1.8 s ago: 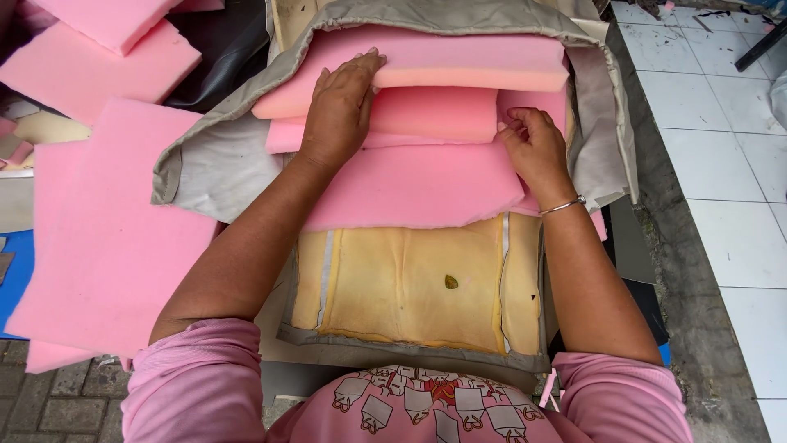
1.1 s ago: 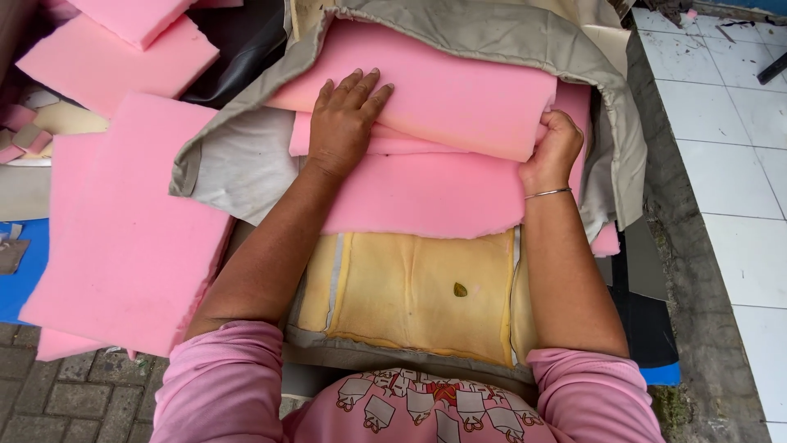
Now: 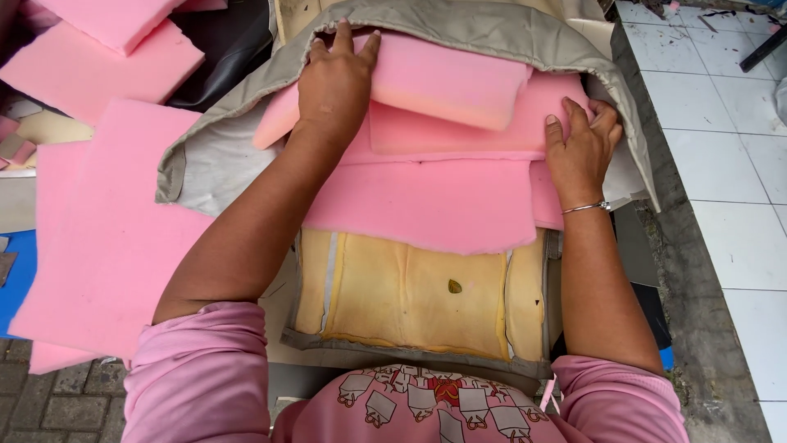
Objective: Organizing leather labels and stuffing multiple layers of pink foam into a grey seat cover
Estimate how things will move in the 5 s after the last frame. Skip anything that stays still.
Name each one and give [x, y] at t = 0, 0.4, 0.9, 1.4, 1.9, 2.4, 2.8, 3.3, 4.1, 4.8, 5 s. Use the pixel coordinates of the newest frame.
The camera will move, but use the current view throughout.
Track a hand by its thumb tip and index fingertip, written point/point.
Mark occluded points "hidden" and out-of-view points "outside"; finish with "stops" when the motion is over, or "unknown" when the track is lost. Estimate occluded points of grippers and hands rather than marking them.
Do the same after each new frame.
long tapered pink foam slab: [412, 81] [403, 96] [379, 91] [362, 88] [362, 88] [357, 88] [368, 90] [381, 92] [417, 101] [393, 96] [393, 96]
long pink foam slab: [492, 133] [538, 112] [490, 131] stops
pink foam sheet: [117, 228] [117, 228] [117, 228] [117, 228] [117, 228] [117, 228] [117, 228] [117, 228] [117, 228] [89, 144] outside
grey seat cover: [430, 22] [414, 31] [414, 31] [414, 31] [414, 31] [411, 35] [401, 31] [398, 32] [393, 44] outside outside
left hand: [345, 80]/[377, 41] [358, 138]/[357, 77] [340, 137]/[327, 78] [429, 317]/[454, 284] [433, 312]/[449, 287] [195, 174]/[152, 147] [122, 127]/[126, 121] [169, 136]/[162, 129] [301, 224]/[294, 196] [78, 261]/[49, 222] outside
right hand: [552, 121]/[566, 102] [471, 145]/[465, 107] [413, 133]/[410, 99] [390, 158]/[359, 141] [360, 183]/[345, 151] [332, 148]/[301, 105] [342, 121]/[323, 125] [296, 152]/[270, 137] [364, 133]/[350, 87] [375, 140]/[372, 106] [372, 161]/[367, 123]

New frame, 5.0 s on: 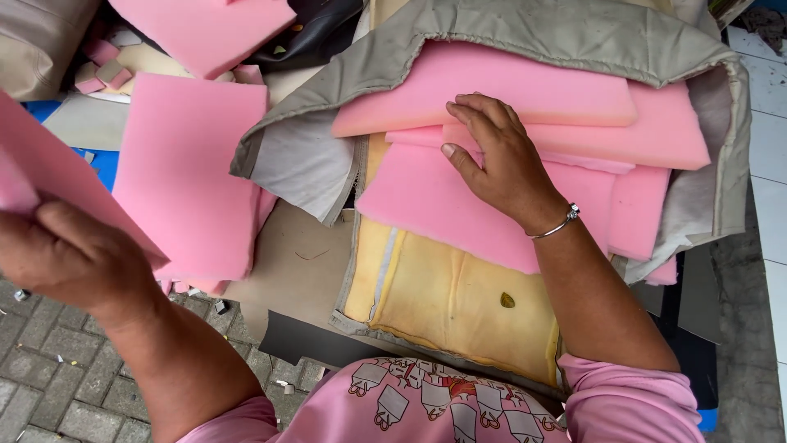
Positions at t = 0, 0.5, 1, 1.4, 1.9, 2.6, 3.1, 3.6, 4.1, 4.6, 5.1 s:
long tapered pink foam slab: [492, 84] [492, 84] [491, 89] [574, 7] outside outside [522, 40] [506, 58] stops
long pink foam slab: [590, 140] [590, 140] [590, 140] [674, 33] [677, 25] [676, 47] [634, 112] [594, 127] stops
pink foam sheet: [578, 161] [578, 161] [578, 161] [623, 57] [635, 50] [638, 63] [595, 118] [523, 133] stops
pink foam sheet: [68, 178] [578, 159] outside [592, 235] [528, 220] [504, 109] [580, 153] hidden hidden hidden hidden
left hand: [35, 208]/[40, 185] [427, 170]/[447, 128] [503, 155]/[532, 106] [526, 60]/[551, 9] [511, 34]/outside [530, 24]/[564, 6] [507, 92]/[538, 78] [468, 139]/[510, 122] [462, 112]/[502, 102] [332, 109]/[323, 45] [164, 165]/[103, 161]
right hand: [448, 145]/[452, 105] [661, 154]/[719, 85] outside [666, 257]/[658, 243] [611, 198]/[589, 195] [515, 114]/[503, 93] [498, 130]/[490, 105] [469, 233]/[474, 183] [485, 256]/[471, 215] [473, 273]/[475, 217] [474, 272]/[473, 215]

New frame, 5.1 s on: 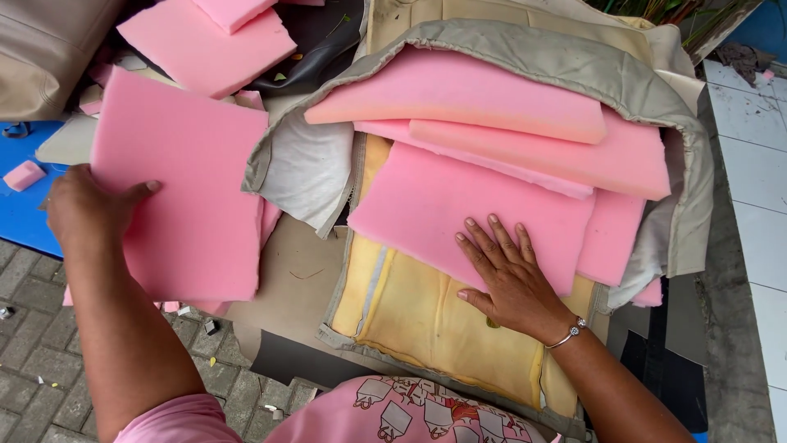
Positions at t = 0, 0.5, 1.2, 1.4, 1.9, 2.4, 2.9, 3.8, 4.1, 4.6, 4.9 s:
long tapered pink foam slab: [461, 96] [461, 96] [458, 90] [471, 44] [477, 19] [468, 18] [462, 62] [469, 29] [455, 67] [447, 58] [457, 63]
long pink foam slab: [553, 150] [553, 150] [551, 141] [588, 79] [608, 46] [610, 48] [578, 93] [616, 75] [571, 103] [513, 121] [508, 118]
pink foam sheet: [473, 158] [473, 158] [501, 155] [527, 85] [541, 59] [545, 57] [517, 110] [524, 80] [499, 115] [475, 152] [475, 152]
pink foam sheet: [178, 191] [210, 92] outside [593, 281] [575, 198] [591, 189] [627, 202] [643, 186] [619, 185] [584, 214] [584, 214]
left hand: [159, 185]/[99, 180] [138, 120]/[92, 81] [469, 149]/[501, 93] [495, 96]/[529, 35] [493, 45]/[518, 27] [496, 40]/[520, 26] [479, 113]/[514, 52] [469, 45]/[531, 2] [463, 119]/[500, 58] [426, 68]/[450, 41] [436, 82]/[463, 53]
right hand: [460, 293]/[458, 237] [503, 248]/[544, 155] outside [742, 333]/[734, 307] [638, 186]/[620, 174] [512, 285]/[515, 228] [569, 266]/[563, 219] [630, 216]/[600, 173] [561, 241]/[571, 197] [615, 184]/[600, 122] [624, 160]/[594, 125]

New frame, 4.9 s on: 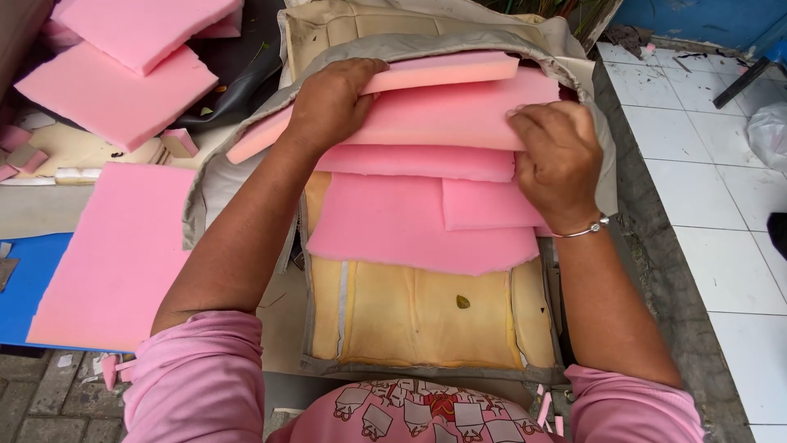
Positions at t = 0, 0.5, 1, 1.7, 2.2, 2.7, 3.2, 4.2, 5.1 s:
long tapered pink foam slab: [381, 78] [375, 97] [367, 79] outside [379, 13] [236, 159] [80, 105] [198, 202] [198, 202]
long pink foam slab: [437, 121] [456, 126] [439, 88] [324, 45] [219, 51] [186, 69] [125, 202] [302, 242] [302, 242]
pink foam sheet: [412, 161] [412, 161] [412, 161] [412, 161] [401, 187] [408, 176] [442, 185] [456, 173] [377, 145]
grey seat cover: [412, 43] [418, 52] [428, 51] [513, 41] [486, 46] [486, 46] [486, 46] [442, 57] [454, 64]
left hand: [366, 97]/[385, 68] [389, 144]/[407, 94] [345, 107]/[365, 85] [253, 76]/[252, 73] [179, 56]/[173, 43] [38, 77]/[46, 37] [84, 244]/[65, 234] [309, 78]/[296, 80] [390, 152]/[372, 118]
right hand: [542, 141]/[510, 116] [571, 89]/[564, 58] [509, 98]/[512, 74] [531, 53]/[536, 64] [486, 160]/[478, 117] [482, 167]/[475, 131] [519, 163]/[513, 120] [514, 165]/[499, 121] [411, 180]/[416, 133]

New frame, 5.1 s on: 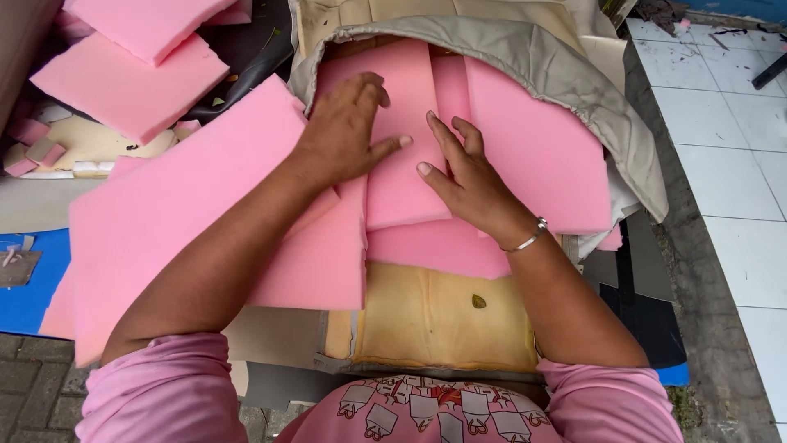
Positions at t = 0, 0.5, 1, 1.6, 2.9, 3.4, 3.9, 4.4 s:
pink foam sheet: [539, 148] [559, 119] [528, 141] [528, 141] [528, 141] [505, 111] [515, 133] [524, 114]
wide pink foam sheet: [437, 246] [437, 246] [463, 228] [453, 216] [459, 218] [463, 217] [457, 212] [483, 215]
left hand: [401, 140]/[382, 105] [397, 207]/[430, 166] [443, 371]/[467, 325] [451, 361]/[465, 316] [436, 234]/[440, 202] [454, 259]/[459, 214] [455, 248]/[455, 247] [455, 251]/[465, 250]
right hand: [424, 171]/[429, 120] [535, 182]/[540, 154] [439, 268]/[431, 234] [431, 260]/[425, 212] [425, 147]/[419, 108] [424, 146]/[425, 134] [467, 247]/[453, 204] [480, 191]/[473, 174]

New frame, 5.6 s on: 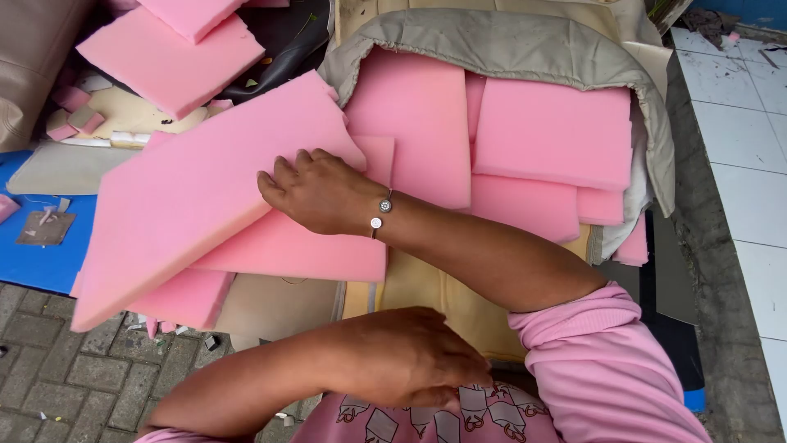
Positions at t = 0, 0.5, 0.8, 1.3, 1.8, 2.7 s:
long tapered pink foam slab: [209, 185] [396, 156] [433, 158] [462, 128] [503, 90] [472, 89]
grey seat cover: [498, 43] [498, 43] [523, 45] [548, 8] [523, 14] [510, 29]
left hand: [452, 395]/[482, 375] [392, 72]/[403, 63] [409, 60]/[422, 49] [409, 1]/outside [353, 35]/[405, 19] [354, 56]/[400, 45]
right hand: [295, 191]/[266, 176] [479, 218]/[472, 175] [490, 220]/[457, 196] [548, 142]/[516, 130] [616, 106]/[597, 79] [514, 109]/[482, 80]

